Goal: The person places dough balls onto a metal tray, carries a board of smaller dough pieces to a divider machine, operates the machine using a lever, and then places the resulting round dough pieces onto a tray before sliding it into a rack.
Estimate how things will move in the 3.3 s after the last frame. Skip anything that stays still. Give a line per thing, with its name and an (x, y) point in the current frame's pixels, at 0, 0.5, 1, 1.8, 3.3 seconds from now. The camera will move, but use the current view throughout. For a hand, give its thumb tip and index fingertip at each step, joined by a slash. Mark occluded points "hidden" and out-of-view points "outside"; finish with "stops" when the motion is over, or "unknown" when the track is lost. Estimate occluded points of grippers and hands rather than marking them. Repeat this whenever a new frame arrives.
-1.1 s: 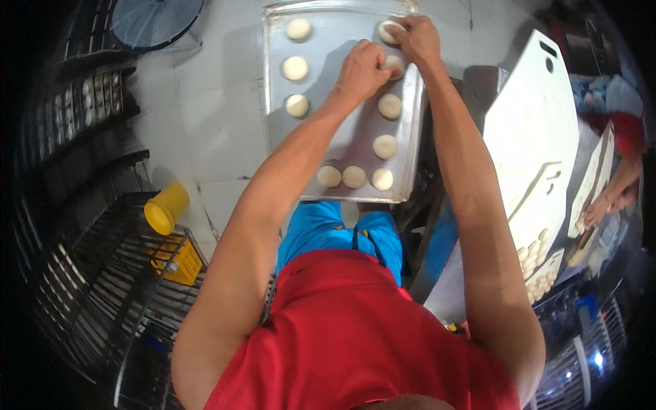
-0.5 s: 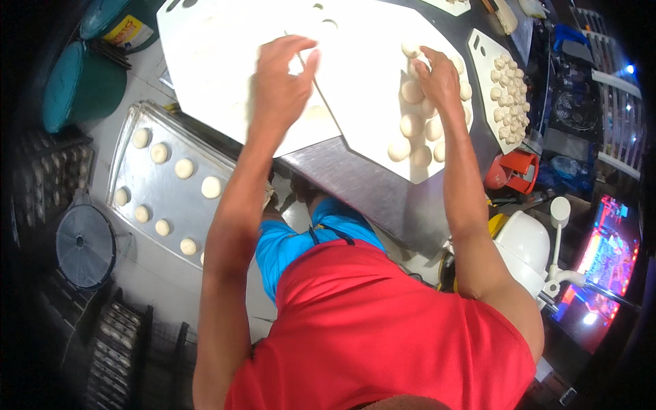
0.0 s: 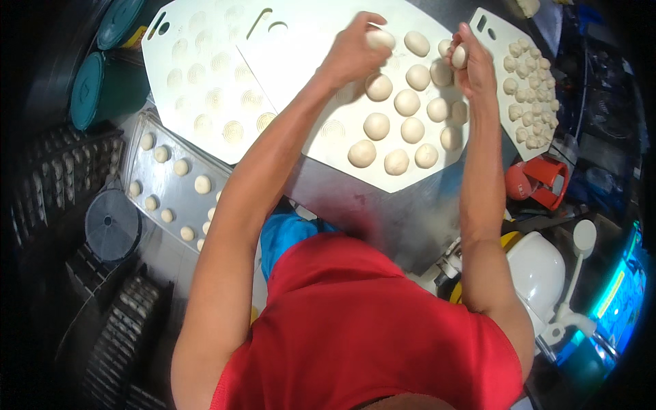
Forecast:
metal baking tray: (176, 184) (176, 184) (176, 184) (176, 184) (197, 209)
round dough ball: (379, 40) hidden hidden (165, 166) (162, 200)
round dough ball: (416, 43) (364, 87) (210, 192) (243, 181) (243, 181)
round dough ball: (460, 56) (347, 91) (218, 162) (186, 179) hidden
round dough ball: (447, 48) (412, 33) (230, 143) (208, 167) (208, 167)
left hand: (388, 48)/(381, 24) (365, 102)/(350, 82) (199, 206)/(193, 201) (162, 168)/(157, 165) (202, 262)/(211, 255)
right hand: (463, 30)/(450, 36) (411, 42)/(419, 35) (212, 177)/(210, 158) (179, 185)/(184, 173) (223, 163)/(240, 160)

